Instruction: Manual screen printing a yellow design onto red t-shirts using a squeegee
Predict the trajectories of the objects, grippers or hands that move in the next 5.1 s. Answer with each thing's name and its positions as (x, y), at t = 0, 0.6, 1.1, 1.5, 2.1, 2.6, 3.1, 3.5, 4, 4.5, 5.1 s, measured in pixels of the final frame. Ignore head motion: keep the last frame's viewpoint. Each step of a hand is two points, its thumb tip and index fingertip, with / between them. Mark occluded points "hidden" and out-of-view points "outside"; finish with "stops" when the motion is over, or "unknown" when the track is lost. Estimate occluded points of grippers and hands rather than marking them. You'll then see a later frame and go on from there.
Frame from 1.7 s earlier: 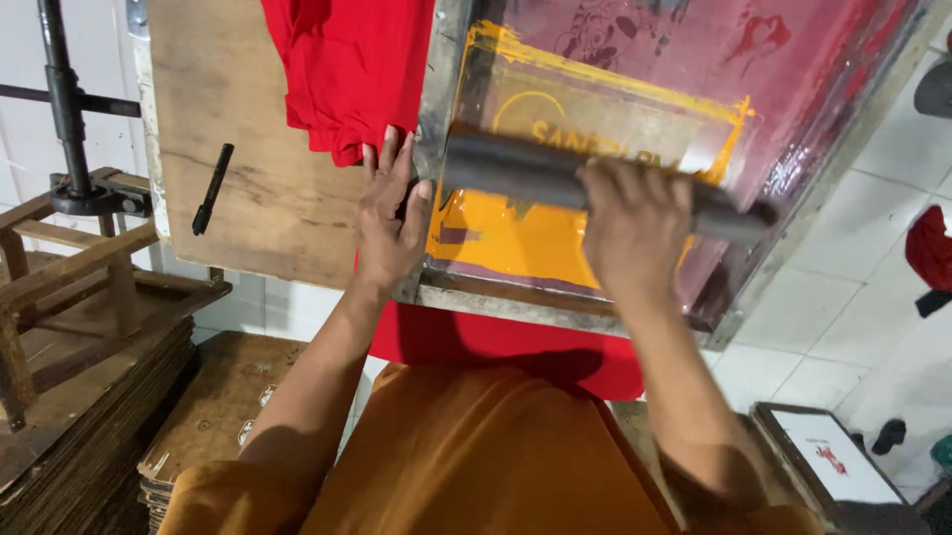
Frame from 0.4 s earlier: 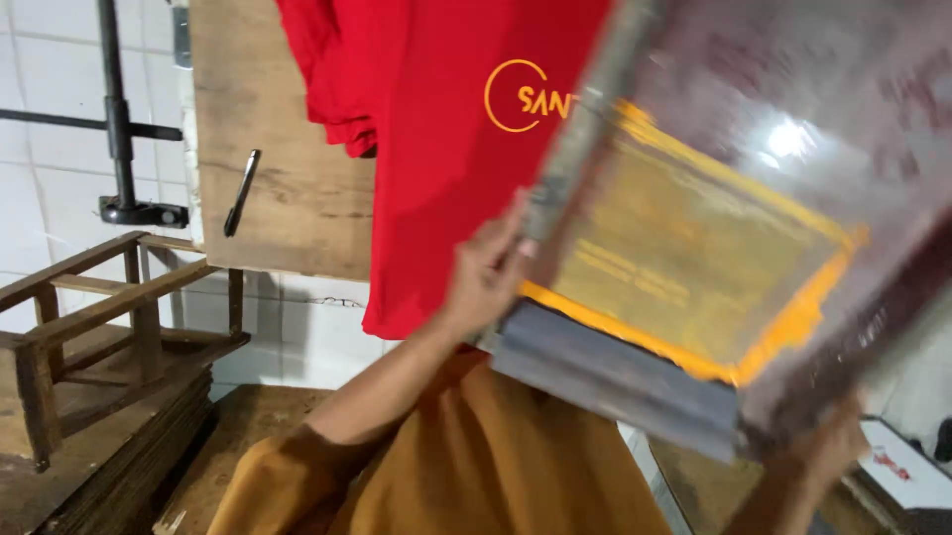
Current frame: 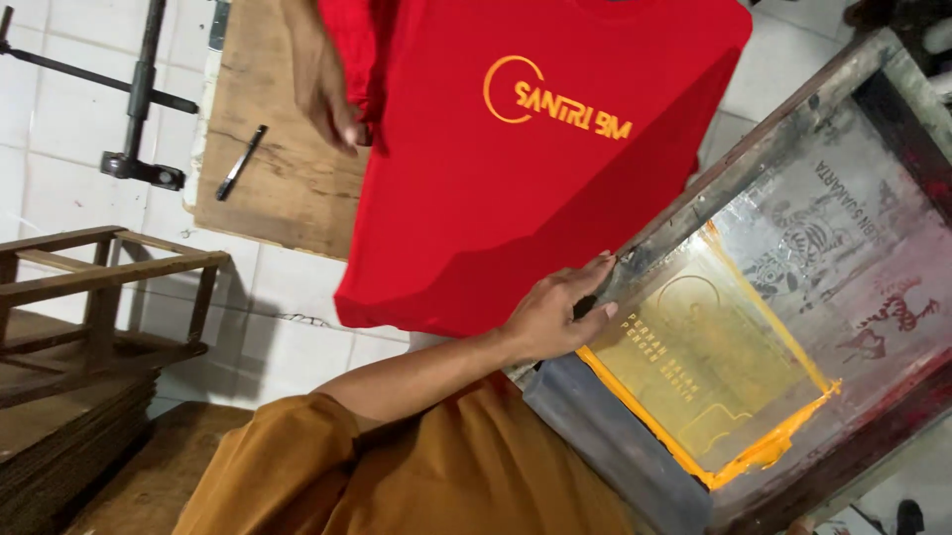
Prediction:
screen printing frame with yellow stencil: (788, 305) (840, 336) (738, 210) (580, 84) (555, 75) (553, 82) (550, 81) (543, 89) (542, 96) (551, 101) (555, 107)
dark grey squeegee: (613, 443) (649, 455) (582, 351) (508, 230) (502, 200) (500, 199) (500, 194) (497, 203) stops
left hand: (613, 313)/(614, 259) (681, 346)/(688, 279) (552, 196)/(551, 146) (415, 100)/(411, 78) (409, 80)/(401, 56) stops

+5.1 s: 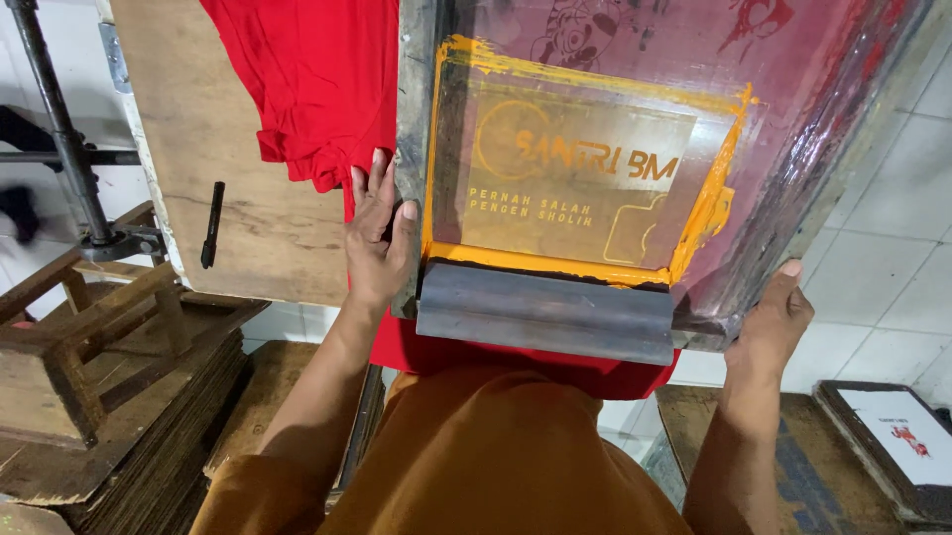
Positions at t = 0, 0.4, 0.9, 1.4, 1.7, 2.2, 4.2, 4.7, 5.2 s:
screen printing frame with yellow stencil: (625, 126) (627, 124) (639, 116) (639, 116) (639, 116) (639, 116) outside outside (889, 366)
dark grey squeegee: (546, 312) (541, 315) (580, 261) (627, 107) (582, 190) (570, 248) outside outside (631, 484)
left hand: (410, 206)/(390, 164) (405, 206)/(387, 166) (409, 202)/(391, 164) (401, 207)/(386, 164) (403, 203)/(387, 161) (406, 201)/(388, 162) (684, 484)/(678, 432) outside (576, 473)/(572, 388)
right hand: (797, 266)/(787, 313) (693, 295)/(737, 262) (567, 287)/(559, 253) (592, 132)/(625, 122) (583, 201)/(570, 182) (566, 254)/(546, 240) unknown

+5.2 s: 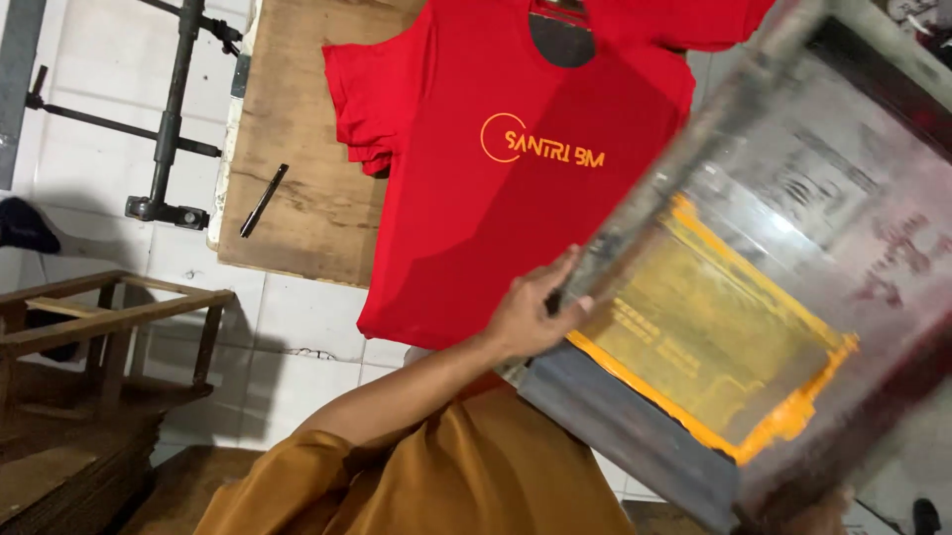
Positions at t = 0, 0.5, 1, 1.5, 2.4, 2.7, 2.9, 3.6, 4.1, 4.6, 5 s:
screen printing frame with yellow stencil: (773, 267) (590, 122) (584, 121) (580, 112) (579, 123) (578, 120) (578, 119) (583, 125) (591, 99) stops
dark grey squeegee: (625, 434) (537, 255) (541, 239) (542, 236) (539, 242) (541, 240) (541, 238) (541, 243) (543, 222) (561, 200) (571, 144)
left hand: (586, 303)/(575, 250) (445, 164)/(432, 139) (454, 144)/(442, 118) (452, 142)/(441, 119) (450, 149)/(444, 122) (452, 147)/(445, 120) (453, 145)/(445, 118) (449, 149)/(440, 125) stops
right hand: (827, 481)/(812, 485) (700, 226)/(683, 248) (699, 215)/(700, 245) (697, 212)/(696, 240) (700, 223)/(685, 243) (700, 218)/(687, 241) (699, 215)/(687, 239) (698, 215)/(708, 247) (655, 173)/(659, 176) (552, 212)/(546, 190) (563, 152)/(566, 147)

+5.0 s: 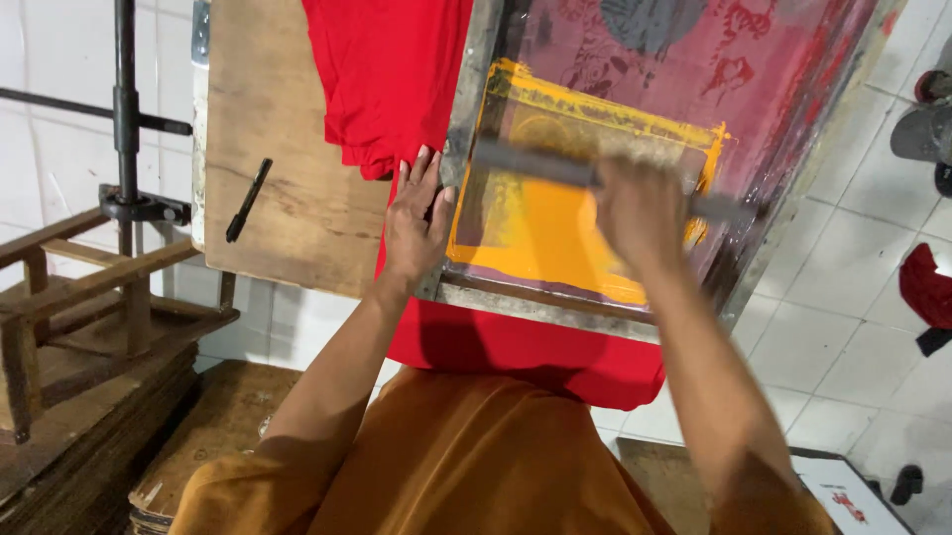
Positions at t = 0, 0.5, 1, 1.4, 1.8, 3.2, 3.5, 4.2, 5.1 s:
screen printing frame with yellow stencil: (647, 134) (647, 134) (647, 134) (647, 134) (647, 134) outside outside outside (607, 108)
dark grey squeegee: (613, 181) (615, 188) (584, 255) (603, 200) (556, 296) outside outside outside (550, 273)
left hand: (450, 190)/(440, 157) (447, 190)/(437, 153) (451, 189)/(443, 153) (447, 187)/(439, 153) (449, 189)/(440, 154) (685, 513)/(708, 462) outside (709, 466)/(723, 397) (413, 178)/(401, 142)
right hand: (600, 192)/(605, 186) (597, 195)/(588, 180) (573, 273)/(561, 248) (590, 202)/(581, 189) (532, 335)/(544, 288) unknown

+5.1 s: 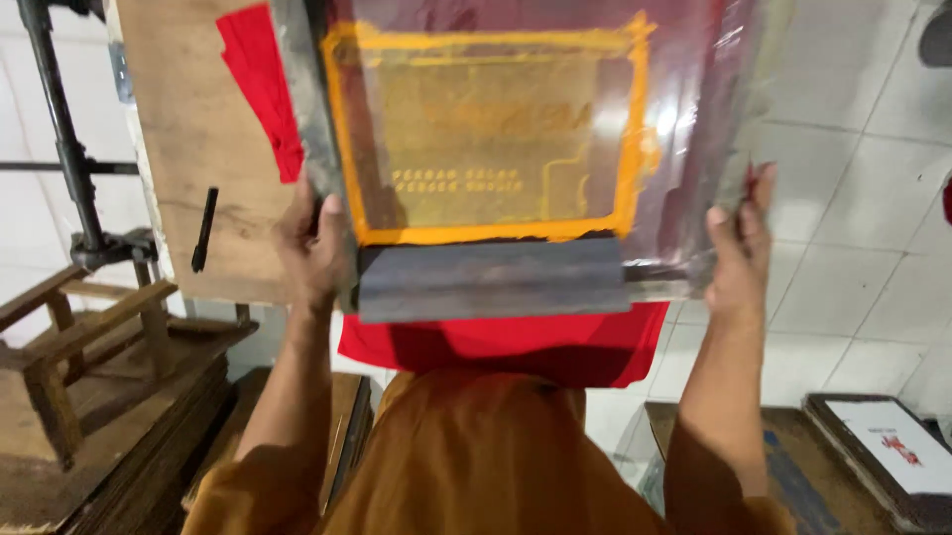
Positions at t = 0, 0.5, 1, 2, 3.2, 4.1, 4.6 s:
screen printing frame with yellow stencil: (521, 97) (582, 124) (572, 120) (565, 125) (572, 113) (580, 110) (580, 110)
dark grey squeegee: (494, 279) (520, 298) (518, 289) (516, 288) (511, 289) (533, 267) (534, 155)
left hand: (331, 204)/(315, 167) (393, 209)/(373, 170) (386, 200)/(368, 161) (383, 196)/(367, 160) stops
right hand: (710, 213)/(730, 188) (749, 245)/(731, 268) (749, 235)/(732, 262) (738, 225)/(703, 237) (720, 239)/(741, 227) (529, 270)/(519, 251) (534, 157)/(528, 142)

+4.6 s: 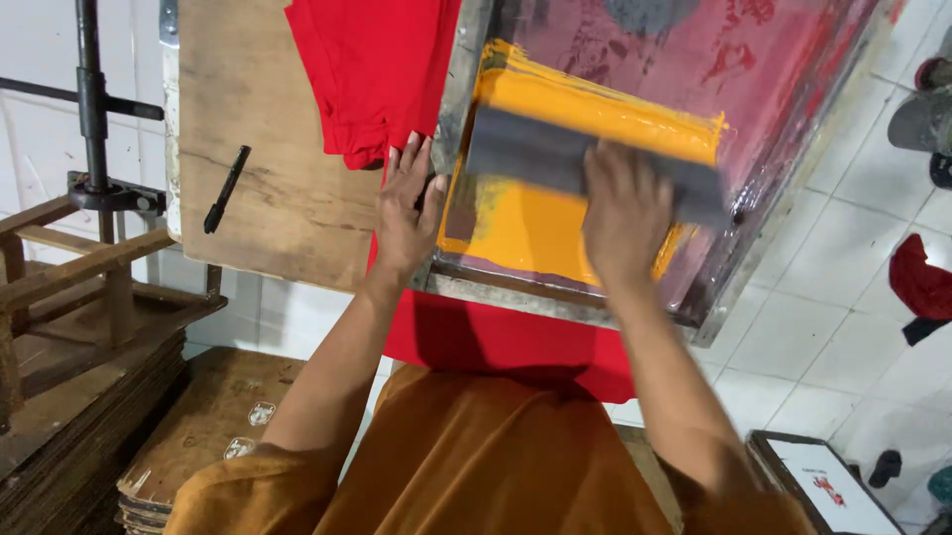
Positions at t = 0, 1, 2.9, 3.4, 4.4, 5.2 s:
screen printing frame with yellow stencil: (647, 126) (647, 126) outside outside (640, 125) (636, 122)
dark grey squeegee: (598, 166) (602, 158) outside outside (556, 286) (557, 283)
left hand: (440, 181)/(429, 144) (436, 176)/(425, 140) outside outside (446, 184)/(434, 139) (447, 180)/(432, 135)

